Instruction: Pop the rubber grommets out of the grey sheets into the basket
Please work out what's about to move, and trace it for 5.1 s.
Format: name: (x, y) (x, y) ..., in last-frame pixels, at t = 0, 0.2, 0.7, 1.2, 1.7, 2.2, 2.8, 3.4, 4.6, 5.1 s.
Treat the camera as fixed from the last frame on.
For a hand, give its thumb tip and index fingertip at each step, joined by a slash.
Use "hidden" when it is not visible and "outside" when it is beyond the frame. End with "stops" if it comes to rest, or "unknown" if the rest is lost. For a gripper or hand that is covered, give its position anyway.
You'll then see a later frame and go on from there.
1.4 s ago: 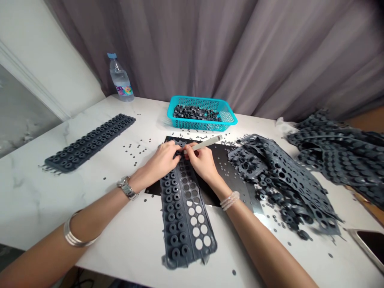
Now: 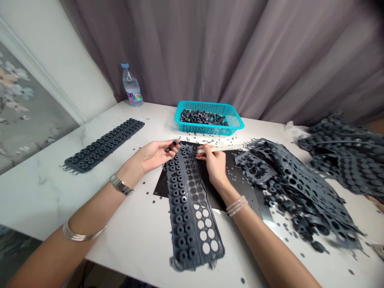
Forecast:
white pen-shaped tool: (220, 149) (220, 148) (213, 144) (212, 145) (215, 145) (218, 145) (208, 144) (203, 142) (219, 144) (219, 143)
handful of dark rubber grommets: (171, 146) (169, 146) (173, 145) (177, 144) (180, 143) (179, 146) hidden hidden (172, 145) (169, 146)
left hand: (174, 144)/(178, 140) (172, 139)/(174, 139) (191, 151)/(193, 151) (191, 153)/(194, 152) (186, 140)/(187, 141) (181, 142)/(185, 138) (186, 153)/(191, 150) (185, 152)/(187, 155) (176, 139)/(181, 134) (174, 144)/(180, 135)
right hand: (204, 144)/(199, 148) (204, 144)/(199, 148) (198, 144)/(194, 150) (197, 144)/(192, 150) (199, 143)/(194, 149) (201, 141)/(196, 147) (192, 145)/(189, 151) (190, 146)/(187, 151) (202, 139)/(198, 145) (203, 139)/(199, 143)

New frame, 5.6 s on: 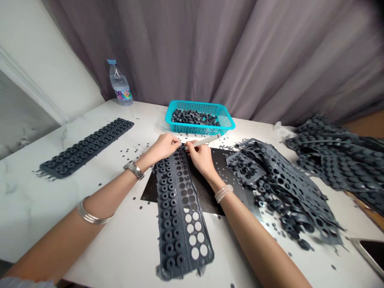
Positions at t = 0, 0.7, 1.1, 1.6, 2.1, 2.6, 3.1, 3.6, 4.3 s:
grey perforated rubber grommet sheet: (179, 207) (180, 208) (180, 207) (180, 207) (181, 208) (180, 208) (180, 208) (179, 199) (179, 199)
white pen-shaped tool: (203, 142) (191, 146) (212, 143) (210, 143) (200, 144) (195, 145) (206, 143) (210, 142) (213, 144)
left hand: (181, 146)/(186, 146) (179, 150)/(183, 152) (173, 135)/(174, 135) (171, 137)/(177, 131) (175, 151)/(179, 147) (176, 150)/(179, 150) (174, 137)/(175, 136) (168, 138)/(174, 132) (188, 75)/(192, 88)
right hand: (189, 142)/(184, 146) (184, 145)/(179, 150) (197, 137)/(191, 143) (195, 137)/(190, 143) (184, 143)/(182, 148) (182, 145)/(179, 150) (189, 139)/(185, 145) (193, 137)/(190, 143) (197, 137)/(192, 141)

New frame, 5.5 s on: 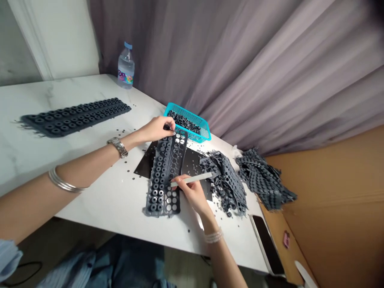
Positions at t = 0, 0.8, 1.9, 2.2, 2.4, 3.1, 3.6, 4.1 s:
grey perforated rubber grommet sheet: (167, 172) (164, 151) (173, 154) (173, 154) (174, 155) (173, 153) (175, 157) (173, 154)
white pen-shaped tool: (193, 179) (215, 170) (210, 174) (207, 173) (208, 172) (206, 174) (207, 173) (239, 179)
dark rubber grommet: hidden hidden hidden hidden hidden (185, 167) (188, 144) (200, 164)
left hand: (174, 132)/(173, 131) (180, 158)/(182, 158) (185, 172)/(188, 173) (187, 171)/(187, 175) (189, 169)/(189, 172) (188, 167)/(187, 166) (189, 146)/(188, 145) (198, 163)/(200, 163)
right hand: (178, 178)/(173, 184) (202, 163)/(199, 163) (196, 169)/(191, 173) (195, 170)/(191, 176) (196, 170)/(192, 177) (196, 169)/(192, 174) (197, 169)/(192, 173) (227, 167)/(219, 167)

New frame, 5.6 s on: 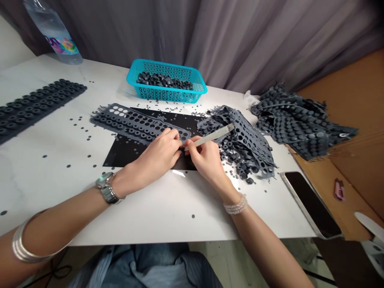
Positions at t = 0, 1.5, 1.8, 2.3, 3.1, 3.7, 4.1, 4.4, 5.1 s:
white pen-shaped tool: (209, 138) (243, 133) (267, 138) (207, 137) (202, 139) (204, 140) (230, 135) (266, 137) (210, 133)
dark rubber grommet: hidden hidden hidden hidden hidden (159, 124) (172, 133) (210, 114) hidden
left hand: (180, 148)/(182, 151) (177, 135)/(178, 134) (204, 120)/(214, 103) (173, 149)/(178, 150) (174, 146)/(176, 153) (161, 121)/(161, 121) (167, 135)/(168, 132) (205, 118)/(209, 127) (179, 144)/(185, 146)
right hand: (189, 140)/(186, 152) (215, 124)/(207, 132) (241, 118)/(229, 119) (185, 139)/(181, 149) (183, 142)/(180, 153) (184, 140)/(179, 148) (202, 129)/(195, 137) (239, 120)/(226, 121) (190, 135)/(186, 145)

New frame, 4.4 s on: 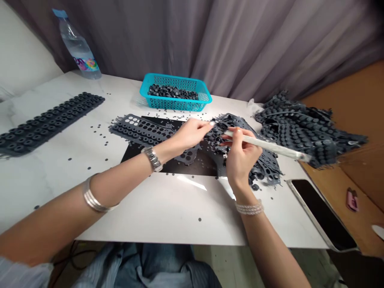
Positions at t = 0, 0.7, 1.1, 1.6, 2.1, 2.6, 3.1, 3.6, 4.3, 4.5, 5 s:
white pen-shaped tool: (266, 145) (214, 141) (214, 141) (216, 143) (232, 140) (230, 140) (229, 140) (226, 141) (211, 142) (211, 142) (207, 144)
dark rubber grommet: hidden hidden hidden (180, 136) (181, 136) (183, 137) (183, 136) (157, 140) hidden hidden hidden
left hand: (210, 127)/(213, 135) (185, 150)/(190, 152) (185, 151)/(190, 152) (181, 135)/(181, 134) (177, 137)/(182, 134) (178, 139)/(182, 132) (178, 136)/(180, 132) (168, 128)/(171, 127) (182, 151)/(186, 148) (182, 151)/(185, 149) (181, 146)/(184, 147)
right hand: (240, 129)/(228, 130) (195, 142)/(191, 152) (194, 143)/(192, 154) (196, 141)/(192, 149) (209, 134)/(202, 144) (207, 135)/(202, 146) (206, 136)/(200, 144) (205, 137)/(199, 146) (191, 144)/(188, 150) stops

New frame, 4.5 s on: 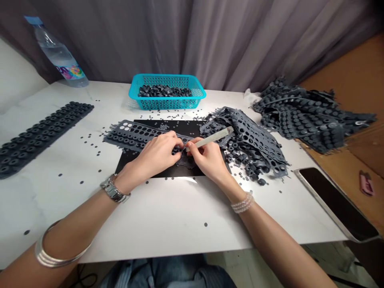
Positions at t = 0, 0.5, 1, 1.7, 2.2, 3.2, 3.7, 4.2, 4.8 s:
grey perforated rubber grommet sheet: (151, 141) (153, 142) (152, 142) (152, 142) (152, 141) (154, 143) (159, 142) (159, 142) (153, 143)
white pen-shaped tool: (210, 138) (206, 141) (225, 137) (216, 140) (212, 141) (218, 141) (296, 136) (301, 134) (206, 165)
dark rubber grommet: hidden (181, 147) (173, 134) (159, 143) (158, 144) (158, 146) hidden hidden hidden
left hand: (180, 151)/(184, 148) (178, 147)/(181, 148) (171, 134)/(171, 136) (162, 134)/(163, 132) (180, 158)/(184, 154) (170, 136)/(169, 137) (211, 122)/(214, 117) (166, 36)/(163, 43) (137, 141)/(140, 129)
right hand: (190, 143)/(186, 150) (188, 144)/(184, 152) (199, 134)/(193, 143) (191, 141)/(188, 150) (190, 146)/(186, 154) (196, 139)/(194, 145) (270, 113)/(254, 114) (279, 111)/(262, 114) (190, 153)/(186, 159)

